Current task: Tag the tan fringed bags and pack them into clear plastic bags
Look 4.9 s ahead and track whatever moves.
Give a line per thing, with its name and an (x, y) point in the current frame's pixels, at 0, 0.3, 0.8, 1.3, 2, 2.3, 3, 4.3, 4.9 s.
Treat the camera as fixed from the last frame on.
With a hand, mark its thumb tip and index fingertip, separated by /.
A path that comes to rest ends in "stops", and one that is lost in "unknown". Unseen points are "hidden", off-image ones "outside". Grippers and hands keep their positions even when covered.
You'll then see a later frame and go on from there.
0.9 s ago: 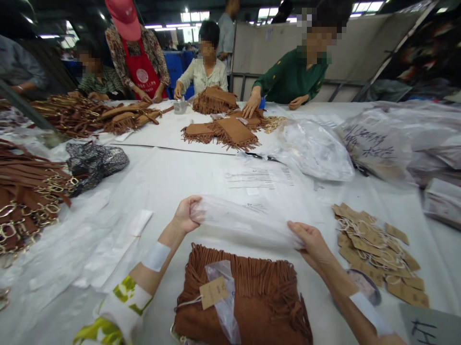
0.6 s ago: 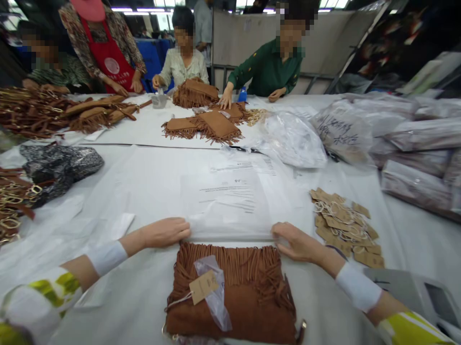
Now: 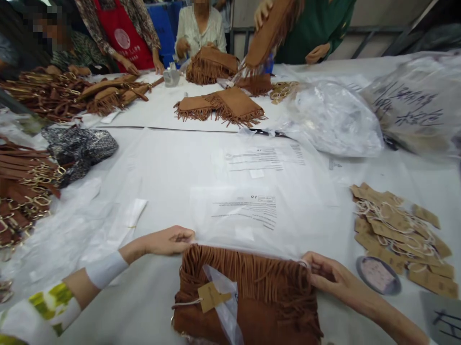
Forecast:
tan fringed bag: (246, 297) (246, 297) (241, 313) (241, 320) (243, 298) (240, 304) (240, 300) outside (238, 329)
clear plastic bag with printed text: (245, 222) (247, 226) (240, 248) (241, 248) (245, 244) (240, 243) (239, 238) (242, 321) (237, 288)
left hand: (193, 249)/(187, 250) (189, 251)/(181, 254) (170, 312)/(182, 288) (170, 315)/(186, 285) (173, 309)/(181, 292) (174, 307)/(182, 287) (180, 278)/(184, 281) unknown
right hand: (307, 273)/(307, 276) (298, 269)/(313, 278) (323, 309)/(319, 306) (317, 317)/(322, 325) outside/(306, 311) (334, 334)/(332, 318) (307, 279)/(297, 271) outside outside

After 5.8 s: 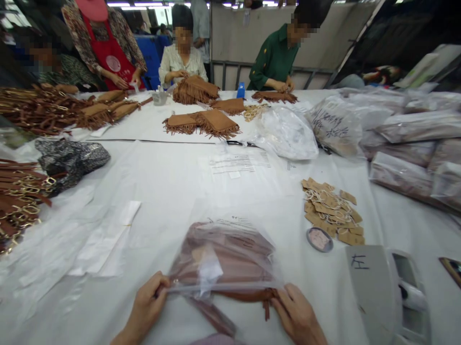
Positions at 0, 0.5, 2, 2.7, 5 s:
tan fringed bag: (225, 263) (224, 241) (219, 283) (220, 274) (218, 323)
clear plastic bag with printed text: (225, 253) (224, 238) (221, 298) (222, 286) (221, 308)
left hand: (166, 285)/(167, 291) (183, 253)/(182, 256) (171, 239)/(168, 228) (151, 281)/(156, 285) outside/(169, 338)
right hand: (275, 294)/(272, 292) (266, 253)/(262, 257) (282, 265)/(281, 271) outside/(253, 339) (220, 332)/(222, 293)

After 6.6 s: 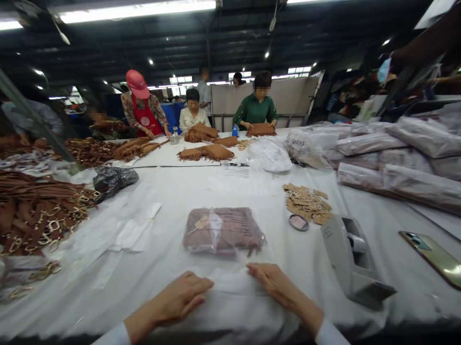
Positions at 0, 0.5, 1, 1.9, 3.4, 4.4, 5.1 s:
tan fringed bag: (223, 231) (223, 231) (223, 231) (223, 231) (209, 251) (210, 253) (214, 259)
clear plastic bag with printed text: (225, 247) (220, 244) (218, 251) (214, 258) (217, 260) (215, 262) (215, 266)
left hand: (198, 293)/(211, 273) (172, 259)/(190, 258) (168, 272)/(182, 268) (173, 286)/(187, 282) (172, 259)/(174, 266) (173, 260)/(173, 263) (246, 313)/(252, 274)

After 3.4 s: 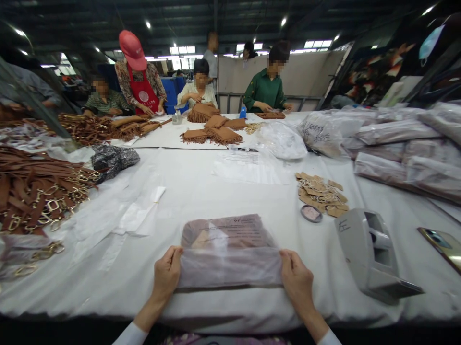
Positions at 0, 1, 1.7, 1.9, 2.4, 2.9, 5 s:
tan fringed bag: (228, 249) (227, 250) (232, 256) (233, 256) (237, 258) (236, 261) (217, 242)
clear plastic bag with printed text: (229, 252) (226, 254) (226, 257) (224, 257) (223, 257) (222, 259) (223, 253)
strip of clear tape: hidden hidden hidden hidden hidden (420, 286) (252, 244)
left hand: (180, 248)/(182, 256) (181, 249)/(181, 251) (259, 307)/(266, 269) (258, 304)/(265, 268) (257, 300)/(267, 275) (257, 301)/(267, 275) (257, 301)/(263, 269)
right hand: (283, 251)/(280, 253) (280, 261)/(279, 264) (281, 259)/(284, 271) (284, 259)/(284, 257) (440, 288)/(429, 295) (438, 308)/(429, 310) (256, 246)/(257, 238)

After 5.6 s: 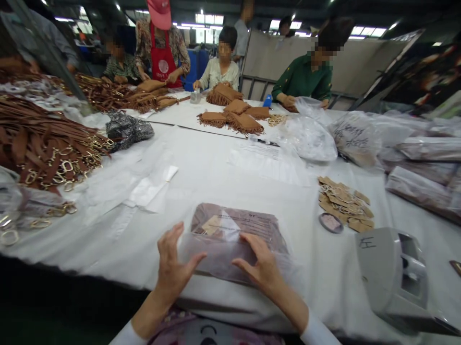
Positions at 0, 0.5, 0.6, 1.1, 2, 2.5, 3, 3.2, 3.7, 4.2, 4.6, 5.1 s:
tan fringed bag: (238, 241) (235, 241) (234, 240) (232, 241) (234, 242) (233, 250) (228, 250) (227, 249) (231, 252) (231, 247) (232, 251) (229, 241)
clear plastic bag with printed text: (238, 245) (237, 245) (236, 244) (234, 244) (236, 247) (235, 253) (230, 252) (229, 252) (232, 255) (233, 251) (234, 255) (230, 244)
strip of clear tape: hidden hidden hidden hidden hidden hidden hidden (459, 342) outside (242, 256) (205, 238) (198, 234)
left hand: (203, 251)/(188, 230) (190, 237)/(188, 249) (189, 234)/(185, 248) (185, 242)/(182, 237) (219, 273)/(217, 241) (209, 271)/(209, 246) (206, 270)/(206, 246) (206, 271)/(206, 247) (208, 272)/(208, 246) (207, 268)/(203, 241) (206, 267)/(200, 238) (206, 266)/(199, 236)
right hand: (235, 257)/(240, 236) (225, 244)/(230, 251) (225, 243)/(229, 250) (224, 241)/(226, 246) (225, 241)/(225, 236) (326, 260)/(321, 251) unknown

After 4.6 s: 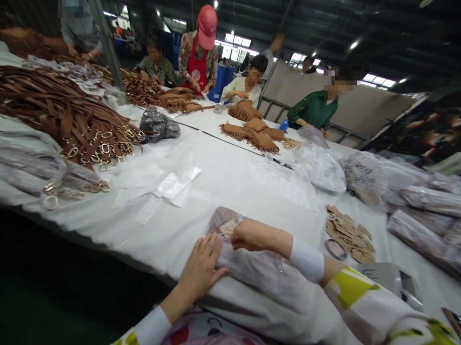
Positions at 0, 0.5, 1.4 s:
tan fringed bag: (252, 257) (250, 247) (253, 245)
clear plastic bag with printed text: (254, 261) (251, 250) (255, 249)
strip of clear tape: (230, 240) (220, 235) hidden
right hand: (236, 247)/(237, 249) (229, 243)/(232, 243) (248, 209)/(249, 203)

